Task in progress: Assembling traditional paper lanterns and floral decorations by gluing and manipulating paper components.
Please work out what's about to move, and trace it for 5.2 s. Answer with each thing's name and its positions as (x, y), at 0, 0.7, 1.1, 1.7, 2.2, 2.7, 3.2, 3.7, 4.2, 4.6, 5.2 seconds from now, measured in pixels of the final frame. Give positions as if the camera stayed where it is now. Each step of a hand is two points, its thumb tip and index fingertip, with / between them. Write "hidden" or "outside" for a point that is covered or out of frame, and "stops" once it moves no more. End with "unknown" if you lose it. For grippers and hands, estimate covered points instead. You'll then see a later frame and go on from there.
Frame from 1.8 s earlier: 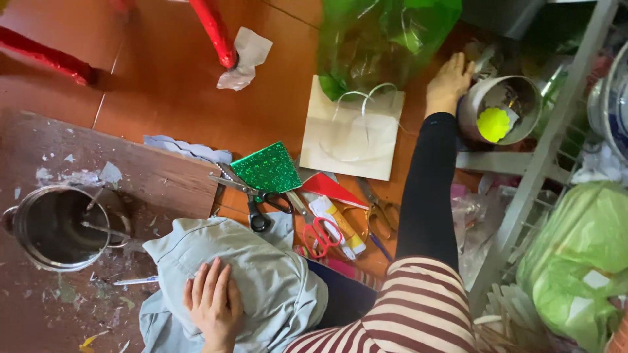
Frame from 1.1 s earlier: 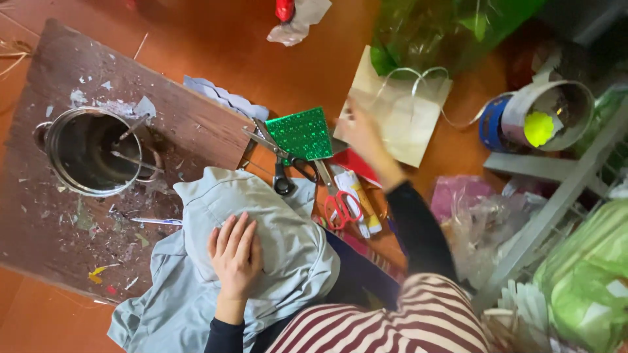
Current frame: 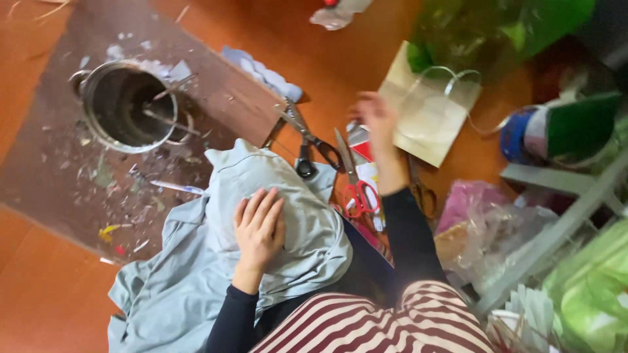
grey scalloped paper strips: (261, 74) (273, 71) (285, 102) (294, 106) outside (627, 94) (622, 129) stops
cream paper sheet: (430, 104) (430, 104) (430, 104) (430, 104) (430, 104) (430, 104) (433, 95) (601, 134) hidden hidden hidden
red triangular paper: (363, 150) (363, 150) (363, 150) (363, 150) (363, 150) (363, 150) (363, 150) (363, 150) (363, 150) (363, 144) (512, 115)
left hand: (278, 211)/(279, 198) (265, 152)/(264, 135) (289, 122)/(277, 102) (270, 121)/(267, 119) (282, 118)/(281, 110) (284, 122)/(283, 114) (282, 126)/(280, 121) (278, 134)/(275, 127) (276, 127)/(273, 121) (268, 124)/(267, 116) (266, 127)/(264, 120)
right hand: (367, 103)/(365, 98) (298, 76)/(303, 74) (321, 108)/(321, 104) (286, 130)/(288, 111) (542, 94)/(561, 92) (578, 107)/(606, 105) (433, 123)/(440, 118) (578, 147)/(580, 132) unknown

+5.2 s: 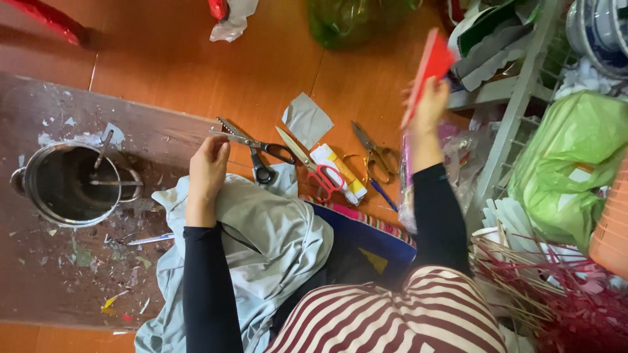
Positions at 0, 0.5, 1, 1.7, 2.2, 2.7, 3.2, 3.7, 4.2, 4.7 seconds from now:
red triangular paper: (431, 67) (505, 39) stops
yellow glue stick: (345, 175) (350, 173) (342, 171) (304, 103) (297, 101) (475, 128) (473, 144) stops
grey square paper scrap: (307, 120) (307, 120) (307, 120) (293, 113) (283, 109) hidden hidden hidden hidden hidden
brass-handled scissors: (374, 152) (374, 152) (374, 152) (374, 152) (374, 152) (374, 152) (374, 152) (319, 117) (296, 125) (329, 140)
red-handled scissors: (314, 168) (314, 168) (314, 168) (314, 168) (314, 168) (314, 168) (314, 168) (314, 168) (308, 136) (335, 143)
black-handled pinking shears: (255, 147) (255, 147) (255, 147) (255, 147) (255, 147) (255, 147) (255, 147) (255, 147) (250, 118) (304, 123)
left hand: (227, 145)/(225, 139) (235, 137)/(232, 130) (232, 139)/(229, 131) (229, 138)/(228, 132) (223, 134)/(223, 130) (232, 127)/(232, 122) (231, 128)/(231, 123) (232, 127)/(231, 121) (233, 128)/(233, 123) (228, 130)/(227, 124)
right hand: (433, 73)/(428, 74) (341, 149)/(349, 144) (325, 160)/(324, 146) (298, 122)/(314, 89) (297, 118)/(299, 100) (442, 137)/(465, 126) (406, 131)/(413, 116) (312, 126)/(317, 114) (249, 129)/(254, 115) (294, 124)/(298, 114)

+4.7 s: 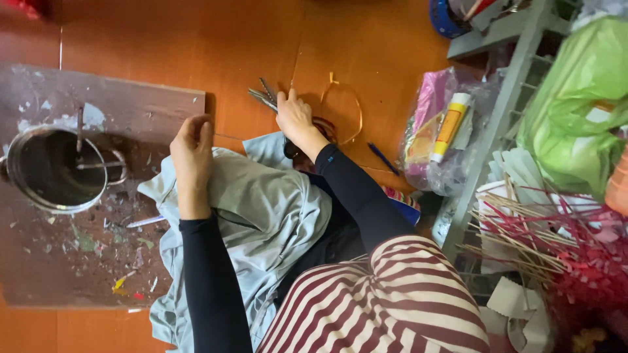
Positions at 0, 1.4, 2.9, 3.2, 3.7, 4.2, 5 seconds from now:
brass-handled scissors: (312, 127) (465, 140) stops
black-handled pinking shears: (283, 112) (446, 138) stops
bunch of red paper flower sticks: (579, 250) (579, 250) (579, 250) (579, 250) (565, 162) (598, 207) (594, 217)
left hand: (208, 123)/(208, 117) (188, 213)/(184, 204) (159, 253)/(169, 257) (152, 250)/(163, 257) (157, 248)/(166, 257) stops
right hand: (283, 110)/(287, 100) (318, 138)/(319, 136) (523, 163)/(552, 132) (501, 156)/(555, 97) (500, 144)/(528, 71) (505, 157)/(517, 96) (513, 158)/(511, 145)

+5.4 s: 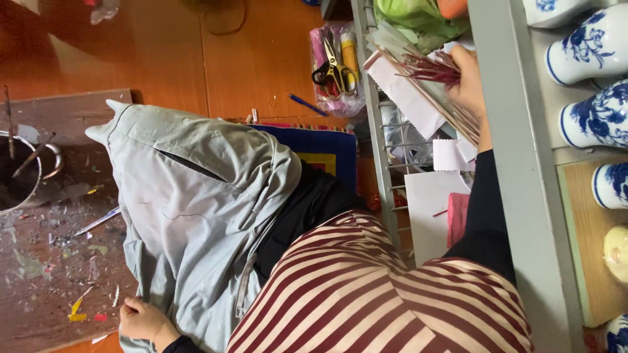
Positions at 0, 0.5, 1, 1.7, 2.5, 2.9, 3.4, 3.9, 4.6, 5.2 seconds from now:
bunch of red paper flower sticks: (446, 71) (397, 110) (317, 89) (145, 176) outside outside outside outside outside outside
left hand: (125, 297)/(137, 301) (125, 299)/(136, 301) (130, 301)/(141, 305) (118, 306)/(135, 303) (230, 324)/(206, 317) (226, 323)/(213, 322) outside/(223, 351) outside outside outside
right hand: (443, 80)/(451, 70) (355, 86)/(349, 84) (266, 123)/(257, 121) (134, 305)/(139, 296) (215, 340)/(214, 341) (184, 337)/outside (69, 293)/(91, 295) outside (125, 301)/(115, 311) (115, 301)/(132, 300)

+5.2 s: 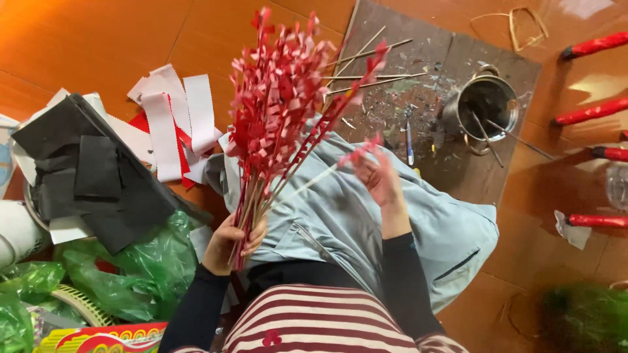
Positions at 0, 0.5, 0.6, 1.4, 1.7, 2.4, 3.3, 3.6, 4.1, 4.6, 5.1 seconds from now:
bunch of red paper flower sticks: (270, 127) (378, 140) (374, 143) (361, 161) (360, 157) (357, 164) (358, 169) (319, 176) (431, 108) (394, 138) (399, 134)
single red paper flower stick: hidden hidden hidden hidden hidden (306, 138) (305, 140) (266, 151) (339, 94) (365, 74) (388, 56)
pink and red paper scrap: hidden (351, 152) (356, 153) (360, 130) (437, 101) hidden hidden hidden hidden hidden hidden
pink and red paper scrap: hidden hidden hidden hidden hidden (418, 129) (451, 125) (444, 85) (448, 104) (452, 129) (452, 129)
left hand: (241, 232)/(269, 206) (349, 227)/(354, 203) (353, 219)/(357, 196) (335, 194)/(342, 191) (335, 192)/(341, 192) (348, 195)/(343, 193) (328, 240)/(327, 200) (304, 247)/(301, 211) (389, 177)/(385, 144) (388, 186)/(398, 157) (393, 180)/(401, 157)
right hand: (375, 153)/(360, 155) (381, 188)/(371, 164) (369, 185)/(370, 165) (358, 141)/(359, 136) (431, 116)/(447, 106) (357, 194)/(349, 193) (463, 122)/(467, 101) (444, 96)/(456, 81) (392, 182)/(393, 154) (388, 175)/(385, 158) (380, 168)/(384, 145)

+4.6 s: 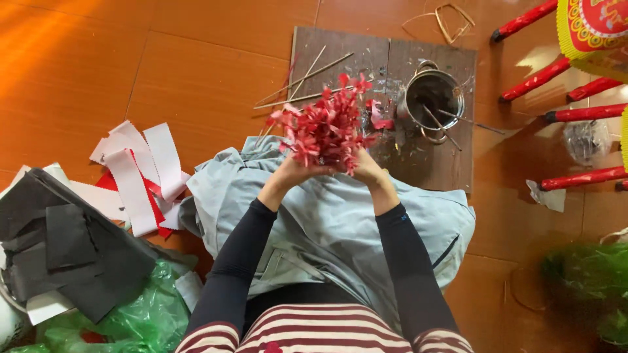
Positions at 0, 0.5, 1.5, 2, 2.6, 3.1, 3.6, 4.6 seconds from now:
bunch of red paper flower sticks: (326, 127) (335, 124) (228, 111) (232, 116) (231, 118) (254, 114) (326, 149) (334, 173)
single red paper flower stick: (281, 74) (301, 54) (281, 76) hidden hidden hidden hidden hidden
left hand: (333, 175)/(334, 144) (338, 168)/(341, 144) (265, 146)/(269, 142) (266, 148)/(270, 137) (269, 158)/(271, 146) (295, 172)/(293, 157) (316, 228)/(317, 206) (319, 245)/(323, 224)
right hand: (330, 163)/(324, 149) (328, 160)/(327, 138) (294, 132)/(304, 130) (310, 186)/(312, 185) (309, 201)/(304, 197) (314, 191)/(309, 180) (420, 120)/(385, 83) (375, 110)/(338, 94)

